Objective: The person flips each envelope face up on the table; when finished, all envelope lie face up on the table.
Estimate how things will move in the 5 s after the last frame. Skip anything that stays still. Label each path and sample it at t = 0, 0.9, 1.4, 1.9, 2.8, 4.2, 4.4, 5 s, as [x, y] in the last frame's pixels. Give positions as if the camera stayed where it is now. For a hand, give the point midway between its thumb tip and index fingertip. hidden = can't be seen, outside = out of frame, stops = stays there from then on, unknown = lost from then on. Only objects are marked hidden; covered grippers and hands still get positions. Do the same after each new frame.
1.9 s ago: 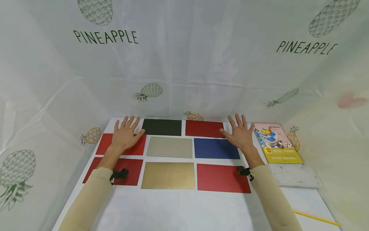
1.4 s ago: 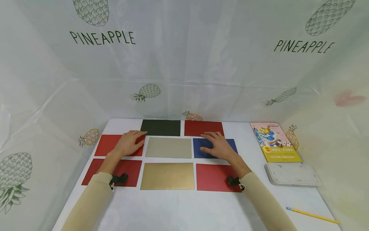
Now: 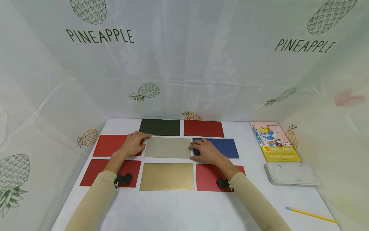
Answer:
beige envelope: [168, 148] [168, 147] [169, 146] [170, 139] [169, 145] stops
left hand: [147, 141] [146, 140] [146, 139] [145, 139] [149, 141] [148, 149] stops
right hand: [190, 155] [191, 156] [191, 155] [196, 141] [193, 138] [189, 148] stops

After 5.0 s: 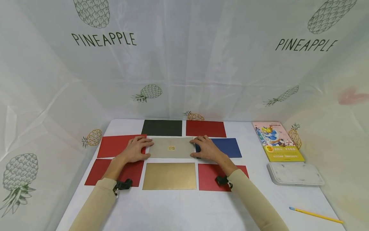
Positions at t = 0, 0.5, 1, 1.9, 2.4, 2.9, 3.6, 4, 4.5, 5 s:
left hand: [150, 150] [150, 151] [150, 151] [150, 151] [150, 151] [150, 153] [146, 165] [146, 166] stops
right hand: [191, 150] [191, 152] [191, 152] [191, 152] [191, 153] [191, 156] [192, 182] stops

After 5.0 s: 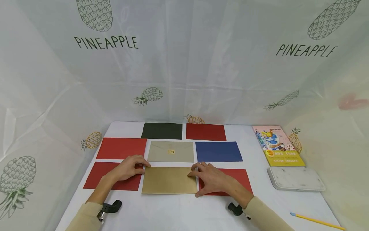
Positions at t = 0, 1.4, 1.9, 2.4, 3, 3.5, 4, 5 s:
gold envelope: [170, 180] [171, 162] [174, 158] [173, 160] [169, 170] [169, 174] stops
left hand: [147, 172] [143, 167] [146, 162] [147, 160] [148, 165] [149, 169] [149, 172] [149, 173]
right hand: [192, 189] [198, 167] [201, 158] [198, 157] [192, 163] [192, 166] [192, 169] [190, 170]

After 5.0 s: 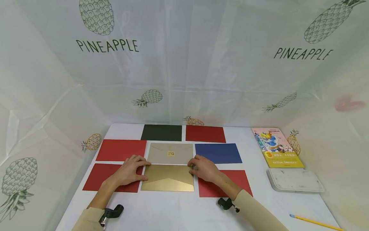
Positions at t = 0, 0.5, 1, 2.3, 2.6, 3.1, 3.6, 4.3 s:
red envelope: [216, 188] [216, 188] [216, 188] [216, 188] [224, 184] stops
left hand: [148, 174] [148, 174] [156, 171] [203, 181] stops
right hand: [190, 172] [190, 171] [195, 170] [249, 196] stops

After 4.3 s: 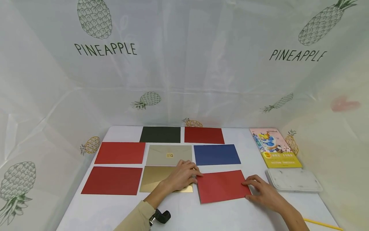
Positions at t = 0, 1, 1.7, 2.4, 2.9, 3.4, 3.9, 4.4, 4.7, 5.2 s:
red envelope: [223, 186] [223, 174] [221, 174] [220, 176] [220, 180] stops
left hand: [202, 182] [202, 180] [200, 171] [199, 172] [198, 179] [198, 178] [198, 178] [198, 178] [198, 178] [198, 165]
right hand: [246, 194] [254, 175] [249, 169] [246, 170] [242, 175] [241, 177] [241, 177] [241, 178] [241, 177] [240, 168]

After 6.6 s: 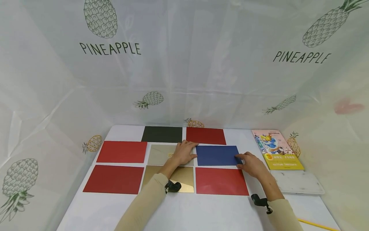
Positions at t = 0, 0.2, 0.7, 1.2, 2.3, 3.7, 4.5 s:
right hand: [239, 164] [239, 164] [240, 162] [240, 162] [242, 162] [244, 146] [242, 153]

